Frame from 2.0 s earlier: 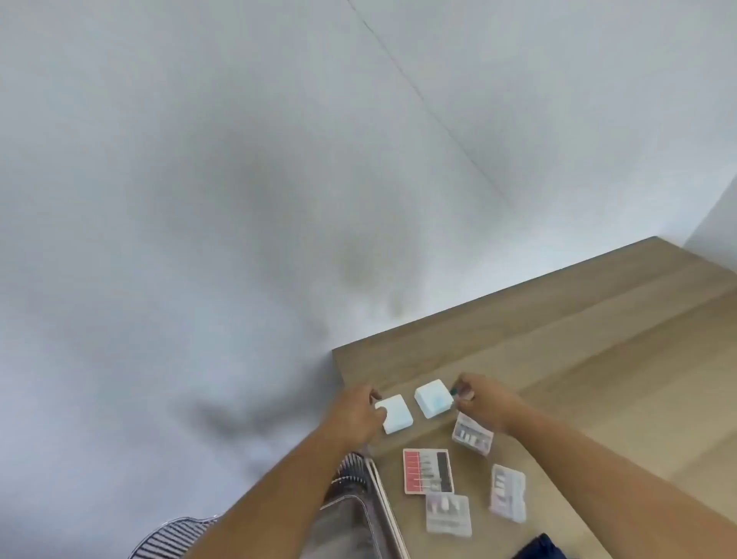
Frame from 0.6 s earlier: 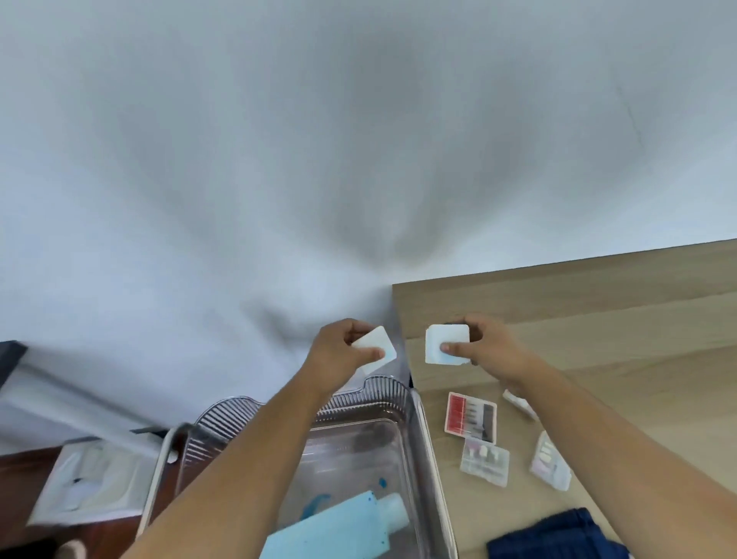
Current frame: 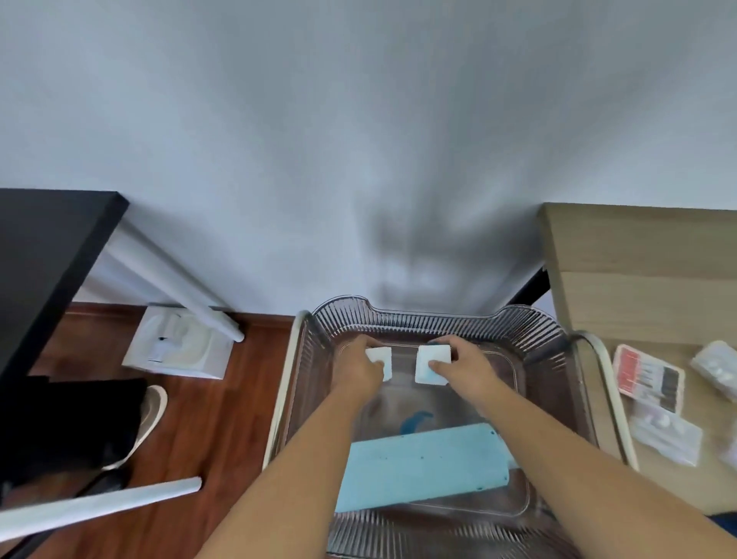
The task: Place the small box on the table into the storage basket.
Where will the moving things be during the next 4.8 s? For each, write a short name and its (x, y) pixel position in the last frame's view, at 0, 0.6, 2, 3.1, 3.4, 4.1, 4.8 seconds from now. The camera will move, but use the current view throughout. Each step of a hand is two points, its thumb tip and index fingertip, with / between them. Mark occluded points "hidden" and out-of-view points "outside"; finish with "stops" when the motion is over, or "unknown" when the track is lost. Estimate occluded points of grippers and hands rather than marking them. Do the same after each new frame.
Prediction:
small white square box: (378, 364) (370, 368) (354, 348) (348, 347) stops
small white box with blue smudge: (433, 364) (419, 366) (384, 352) (374, 347) stops
small red and black labeled case: (648, 379) (648, 379) (648, 379) (648, 379) (650, 381) (662, 352) (432, 355)
small clear plastic case: (717, 368) (717, 368) (717, 368) (717, 368) (736, 372) (730, 357) (490, 351)
left hand: (376, 360)/(378, 347) (375, 386)/(362, 346) (352, 362)/(350, 335) (648, 352)/(657, 311) (637, 384)/(667, 344) (656, 373)/(666, 329) (424, 377)/(426, 330)
right hand: (433, 367)/(429, 349) (421, 386)/(415, 342) (381, 369)/(388, 342) (715, 371)/(723, 357) outside outside (491, 371)/(497, 331)

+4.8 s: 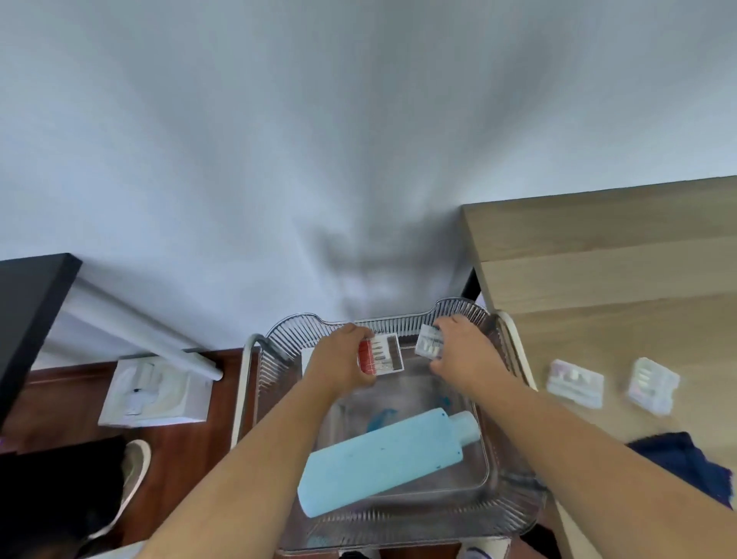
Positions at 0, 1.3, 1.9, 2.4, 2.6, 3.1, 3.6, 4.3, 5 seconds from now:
small clear plastic case: (432, 342) (407, 352) (416, 354) (426, 356) (426, 356) (426, 356) hidden hidden hidden
small clear plastic case: (576, 384) (576, 384) (579, 385) (581, 387) (581, 383) (578, 380) (540, 326) (375, 352) (370, 350)
small clear plastic case: (652, 386) (652, 386) (652, 386) (648, 386) (643, 387) (652, 389) (627, 346) (407, 353) (404, 348)
left hand: (375, 376)/(373, 334) (369, 373)/(364, 335) (457, 336)/(453, 287) (572, 397)/(577, 364) (571, 391)/(574, 365) (568, 394)/(570, 360) (534, 348)/(538, 305) (371, 364)/(367, 338) (367, 364)/(362, 334)
right hand: (431, 360)/(432, 324) (413, 358)/(407, 334) (501, 326)/(499, 301) (655, 409)/(662, 364) (638, 401)/(641, 349) (650, 416)/(639, 352) (606, 365)/(613, 321) (408, 364)/(404, 335) (407, 358)/(404, 331)

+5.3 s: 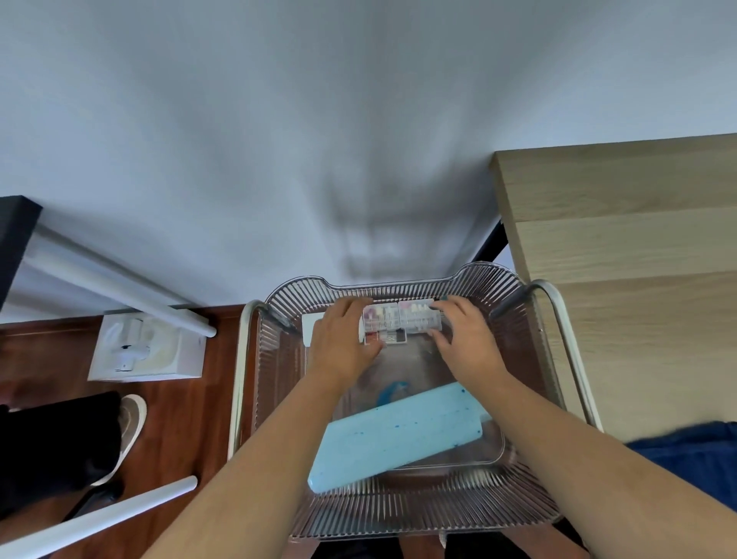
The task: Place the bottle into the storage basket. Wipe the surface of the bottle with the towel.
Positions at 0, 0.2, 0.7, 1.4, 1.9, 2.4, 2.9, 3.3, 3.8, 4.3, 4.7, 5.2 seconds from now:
light blue plastic bottle: (398, 436) (398, 436) (397, 418) (419, 377) (418, 397) (430, 418) (430, 418) (430, 418) (430, 418) (430, 418) (430, 418) (418, 410)
dark blue towel: (697, 463) (697, 463) (697, 463) (697, 463) (697, 463) (697, 463) (679, 510) (688, 483) outside (602, 511) (487, 442) (464, 391)
left hand: (381, 340)/(370, 299) (411, 418)/(397, 359) (395, 466)/(393, 393) (403, 436)/(380, 357) (414, 445)/(394, 372) outside/(512, 549) (650, 555)/(676, 492) (684, 517)/(681, 491) outside outside (457, 521)/(456, 536) (452, 438)/(427, 371)
right hand: (432, 329)/(434, 301) (469, 357)/(463, 326) (498, 410)/(473, 380) (465, 403)/(451, 339) (416, 424)/(409, 342) (671, 448)/(657, 391) outside outside outside outside (556, 440)/(548, 460) (472, 357)/(488, 393)

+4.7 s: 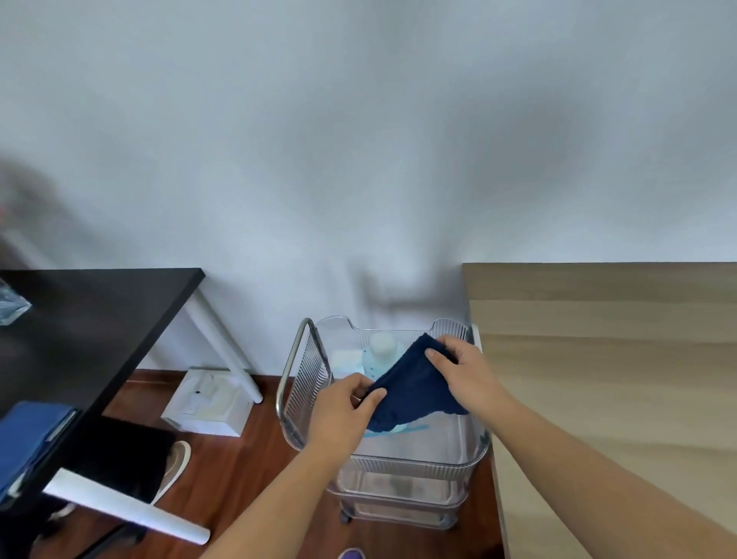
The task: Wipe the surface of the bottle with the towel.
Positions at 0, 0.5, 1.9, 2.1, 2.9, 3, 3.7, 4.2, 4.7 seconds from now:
dark blue towel: (416, 386) (407, 369) (409, 368) (431, 372) (457, 376) (452, 376) (390, 376) stops
left hand: (383, 390)/(381, 396) (389, 360)/(382, 330) (380, 362)/(381, 338) (383, 362)/(383, 332) (393, 358)/(380, 331) (391, 357)/(382, 333) (385, 360)/(390, 334) stops
right hand: (428, 350)/(424, 360) (409, 336)/(411, 347) (423, 339)/(406, 349) (455, 345)/(437, 347) (485, 350)/(463, 347) (479, 349)/(457, 344) (397, 365)/(391, 336) (389, 369)/(394, 340) (393, 362)/(391, 340)

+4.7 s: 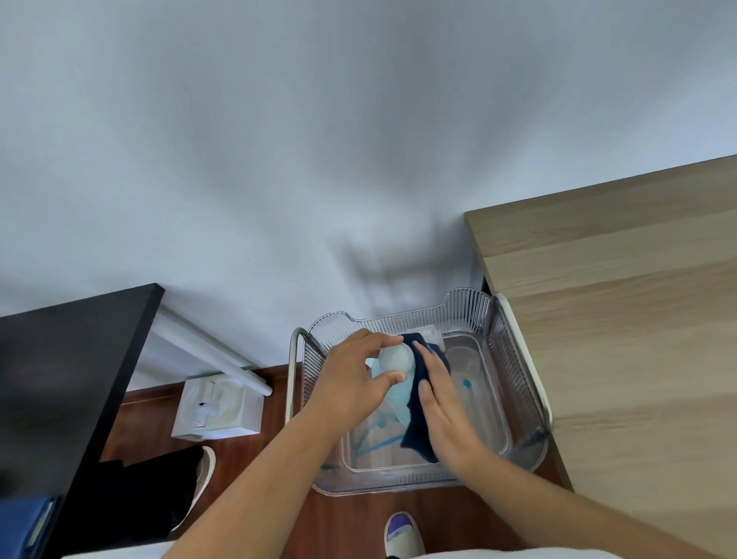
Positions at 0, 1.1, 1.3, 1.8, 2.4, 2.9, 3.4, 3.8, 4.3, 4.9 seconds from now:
light blue plastic bottle: (397, 382) (410, 387) (401, 379) (398, 375) (409, 385) (411, 384) (410, 391) (396, 383) (393, 386) (402, 383)
dark blue towel: (424, 396) (447, 390) (420, 398) (418, 405) (438, 380) (477, 380) (477, 382) (420, 402) (417, 395) (425, 401)
left hand: (405, 374)/(405, 340) (415, 366)/(400, 342) (419, 367)/(399, 335) (417, 361)/(398, 330) (412, 368)/(402, 334) (418, 369)/(402, 336) (395, 384)/(407, 342) (408, 384)/(402, 346) (406, 383)/(399, 348) (403, 382)/(398, 342)
right hand: (420, 374)/(411, 344) (453, 349)/(432, 342) (424, 371)/(409, 341) (420, 396)/(421, 358) (447, 342)/(427, 346) (496, 343)/(471, 340) (496, 342)/(471, 339) (418, 382)/(409, 348) (416, 373)/(400, 350) (430, 363)/(413, 352)

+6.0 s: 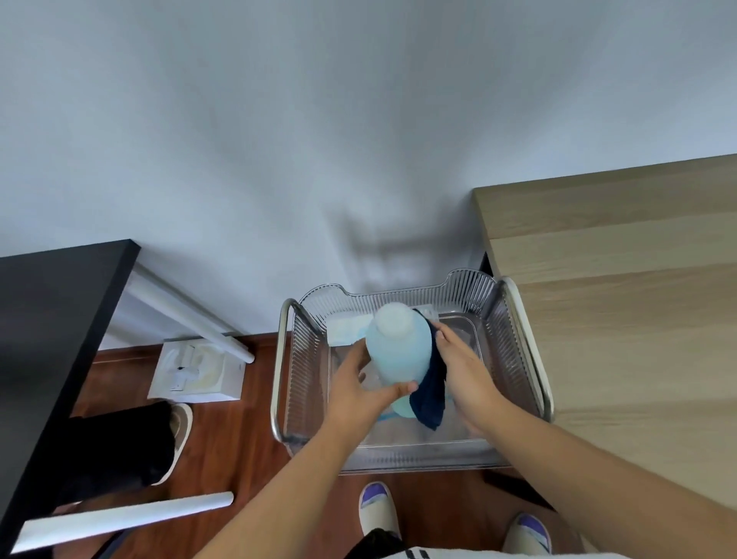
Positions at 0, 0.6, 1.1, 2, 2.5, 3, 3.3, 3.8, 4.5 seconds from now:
light blue plastic bottle: (400, 356) (422, 308) (380, 323) (407, 341) (357, 269) (333, 239) (359, 251) (336, 222) (336, 168)
dark blue towel: (430, 379) (425, 252) (415, 348) (424, 254) (429, 330) (447, 286) (393, 264) (432, 304) (451, 259)
left hand: (420, 384)/(384, 333) (404, 206)/(408, 185) (336, 186)/(311, 122) (376, 194)/(324, 106) (231, 92)/outside (266, 86)/outside (287, 96)/outside (229, 69)/outside outside
right hand: (432, 330)/(412, 319) (415, 216)/(429, 98) (382, 319)/(351, 228) (400, 192)/(359, 59) (363, 303)/(397, 99) (324, 194)/outside (322, 237)/outside (357, 273)/outside (399, 194)/outside

